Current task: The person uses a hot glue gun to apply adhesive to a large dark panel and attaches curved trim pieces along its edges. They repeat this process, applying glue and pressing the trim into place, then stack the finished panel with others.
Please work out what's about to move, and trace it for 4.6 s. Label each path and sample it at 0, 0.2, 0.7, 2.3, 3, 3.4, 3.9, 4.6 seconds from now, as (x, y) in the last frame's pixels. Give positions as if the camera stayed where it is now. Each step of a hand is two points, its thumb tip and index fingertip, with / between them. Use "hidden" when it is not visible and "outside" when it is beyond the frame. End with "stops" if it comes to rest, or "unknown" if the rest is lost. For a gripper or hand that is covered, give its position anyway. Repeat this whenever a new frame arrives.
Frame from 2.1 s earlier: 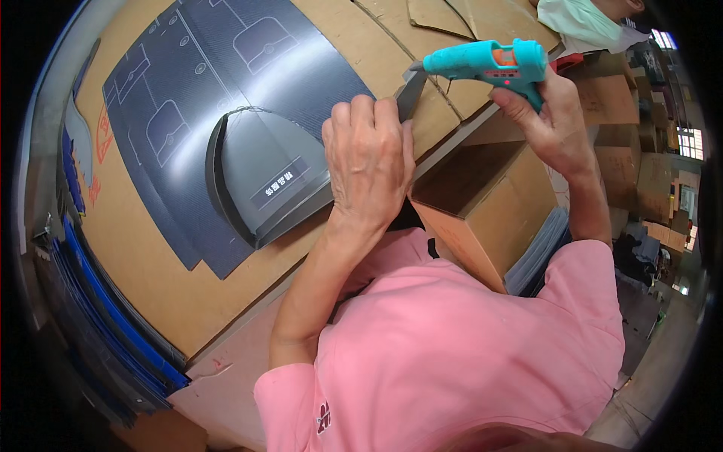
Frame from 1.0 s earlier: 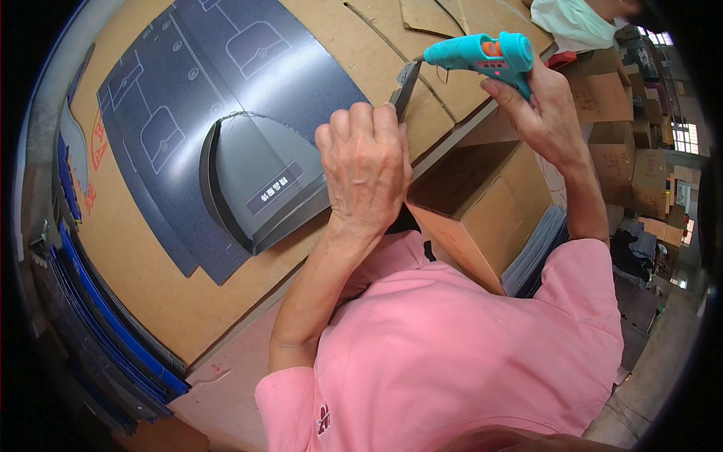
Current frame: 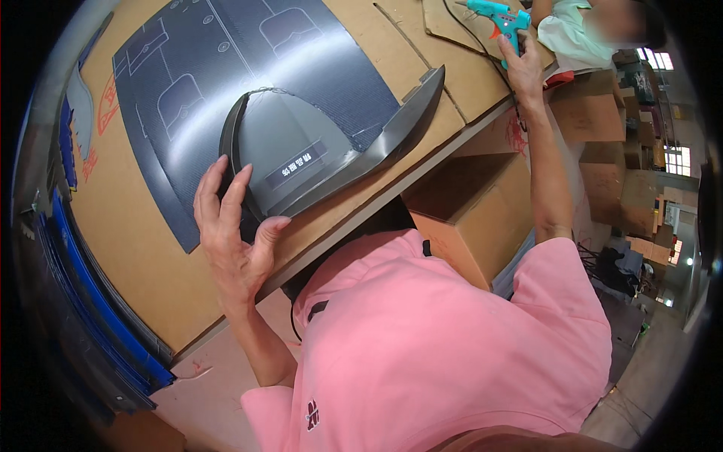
left hand: (287, 214)/(245, 166) (295, 218)/(247, 166) (297, 224)/(251, 171) (240, 155)/(236, 120) (240, 129)/(252, 90) (240, 126)/(252, 88) (237, 127)/(246, 94) (244, 126)/(250, 94)
right hand: (499, 35)/(510, 36) (493, 34)/(512, 31) (416, 151)/(389, 138) (319, 101)/(299, 81) (295, 98)/(275, 81) (349, 126)/(320, 83) (335, 105)/(308, 79) (305, 98)/(283, 89)

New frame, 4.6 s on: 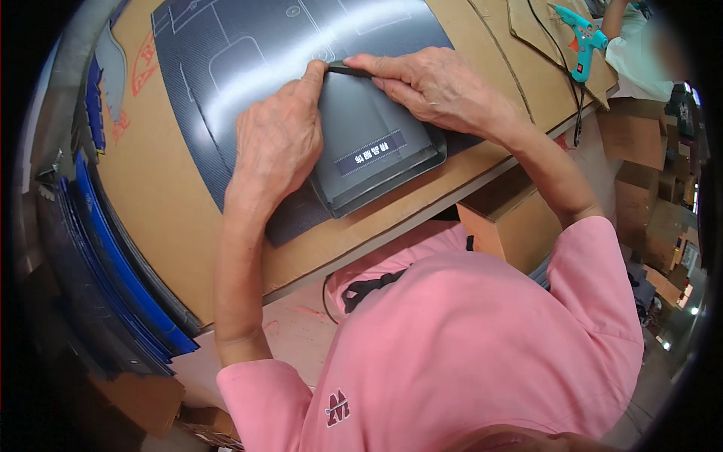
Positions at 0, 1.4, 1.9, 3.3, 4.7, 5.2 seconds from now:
teal hot glue gun: (585, 37) (585, 37) (585, 37) (585, 37) (569, 18) (480, 68)
dark jacket-print panel: (311, 62) (468, 124) (631, 199) (569, 295) hidden hidden
curved dark gray trim strip: (387, 184) (409, 270) (558, 222) hidden hidden hidden
left hand: (307, 100)/(315, 65) (199, 189)/(152, 153) (434, 140)/(404, 12) (221, 177)/(206, 147) (319, 196)/(276, 166) (348, 216)/(328, 199)
right hand: (379, 79)/(354, 65) (495, 120)/(486, 74) (636, 268)/(638, 257) (580, 268)/(580, 259) (559, 26)/(565, 27) (457, 115)/(465, 74)

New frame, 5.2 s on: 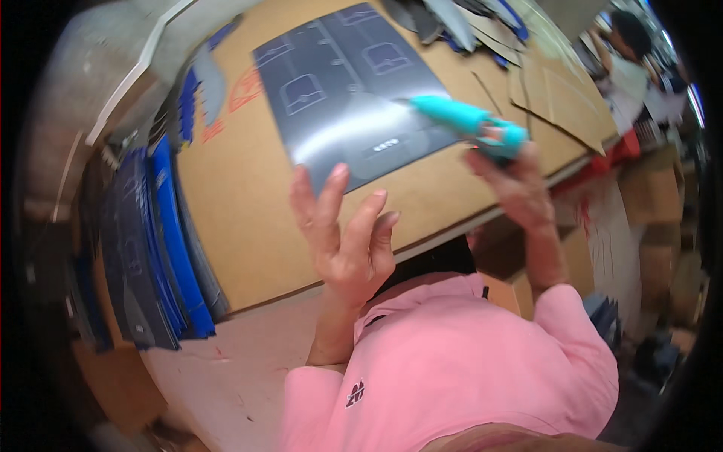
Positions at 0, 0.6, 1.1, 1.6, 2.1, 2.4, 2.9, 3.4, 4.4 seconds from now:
teal hot glue gun: (474, 122) (447, 173) (439, 197) (429, 193) (431, 195) (425, 196) (435, 192) (453, 184) (478, 172)
left hand: (394, 208)/(384, 191) (396, 228)/(399, 209) (366, 239)/(347, 209) (368, 241)/(348, 210) (369, 242)/(347, 212) (367, 241)/(346, 211) (364, 238)/(348, 210) unknown
right hand: (466, 156)/(473, 132) (438, 205)/(440, 173) (440, 230)/(446, 197) (430, 228)/(437, 199) (428, 229)/(438, 202) (422, 227)/(433, 196) (429, 223)/(440, 197) (443, 212)/(457, 188) (467, 195)/(482, 174)

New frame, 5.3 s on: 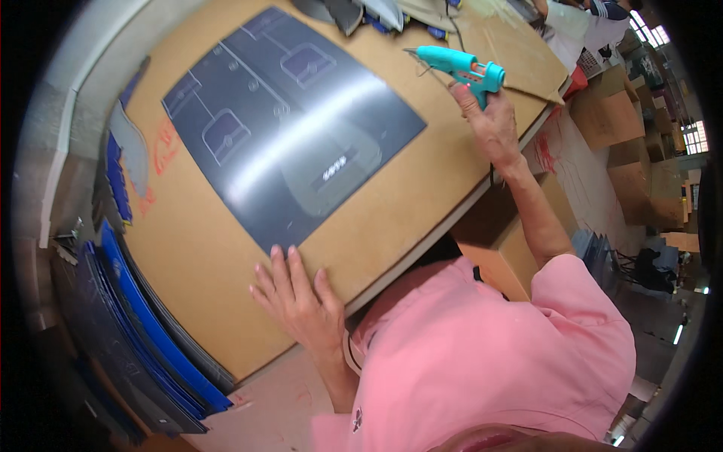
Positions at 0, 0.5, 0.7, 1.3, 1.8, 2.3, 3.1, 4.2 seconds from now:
teal hot glue gun: (465, 69) (511, 52) (513, 56) (520, 53) stops
left hand: (315, 271)/(292, 250) (304, 271)/(277, 253) (306, 271)/(279, 254) (303, 270)/(275, 254) (306, 272)/(277, 256) (310, 276)/(281, 260) (301, 268)/(276, 252) (295, 268)/(279, 256)
right hand: (456, 88)/(463, 72) (503, 61)/(518, 57) (506, 73)/(516, 66) (508, 66)/(510, 59) outside outside outside (363, 1)/(370, 2)

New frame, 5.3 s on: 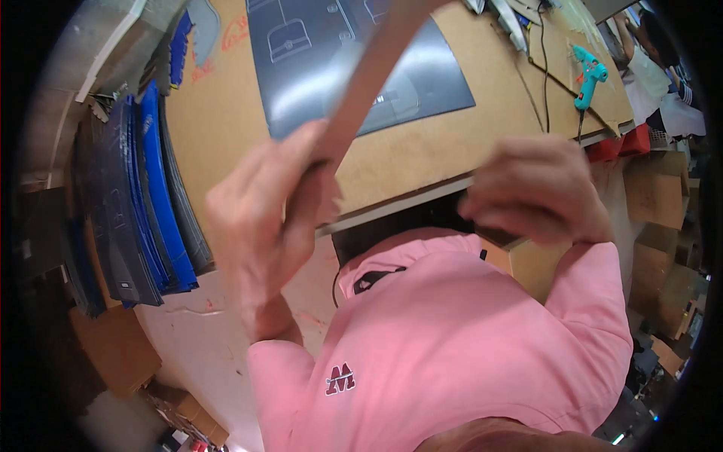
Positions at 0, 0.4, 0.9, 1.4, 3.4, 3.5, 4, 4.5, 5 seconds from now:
curved dark gray trim strip: (361, 90) (402, 190) (391, 178) (379, 140) (386, 143) (387, 139) (384, 143) (384, 138) (384, 136)
left hand: (322, 171)/(326, 121) (357, 216)/(379, 180) (359, 210)/(350, 186) (340, 166)/(335, 146) (336, 174)/(350, 148) (341, 168)/(359, 138) (343, 167)/(358, 137) (338, 162)/(347, 137) (335, 158)/(339, 138)
right hand: (480, 212)/(474, 198) (452, 192)/(438, 166) (453, 167)/(429, 155) (452, 139)/(429, 121) (462, 139)/(427, 118) (460, 140)/(427, 118) (418, 158)/(391, 138) (441, 136)/(430, 118) (481, 109)/(464, 90)

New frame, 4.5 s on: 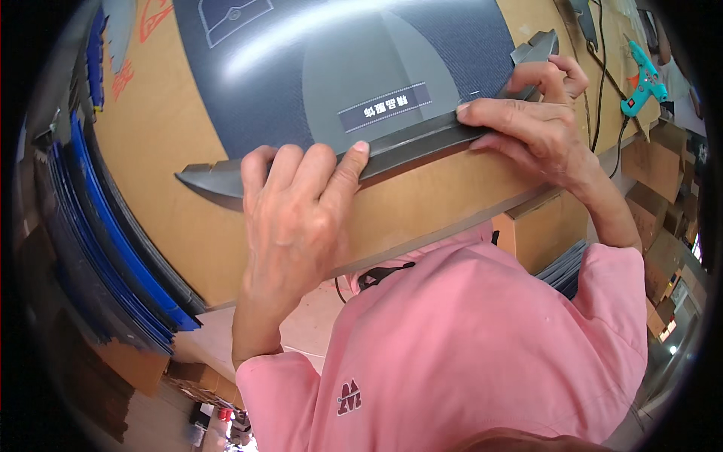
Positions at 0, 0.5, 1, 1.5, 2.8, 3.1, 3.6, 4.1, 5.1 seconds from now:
teal hot glue gun: (645, 80) (645, 80) (645, 80) (645, 80) (645, 80) (645, 80) (645, 80) (632, 63) (436, 10)
curved dark gray trim strip: (409, 147) (408, 144) (408, 141) (403, 134) (401, 169) (404, 172) (392, 158) (385, 148) (412, 177)
left hand: (344, 186)/(354, 148) (339, 178)/(341, 151) (308, 192)/(340, 153) (325, 187)/(335, 164) (299, 161)/(244, 111) (313, 166)/(305, 104) (296, 166)/(300, 133) (329, 152)/(292, 119) (391, 210)/(298, 132)
right hand: (483, 139)/(473, 117) (534, 103)/(521, 79) (532, 89)/(522, 80) (507, 51)/(505, 8) (451, 87)/(442, 37) (444, 101)/(420, 47) (624, 106)/(625, 105) (623, 69)/(629, 70) (453, 50)/outside

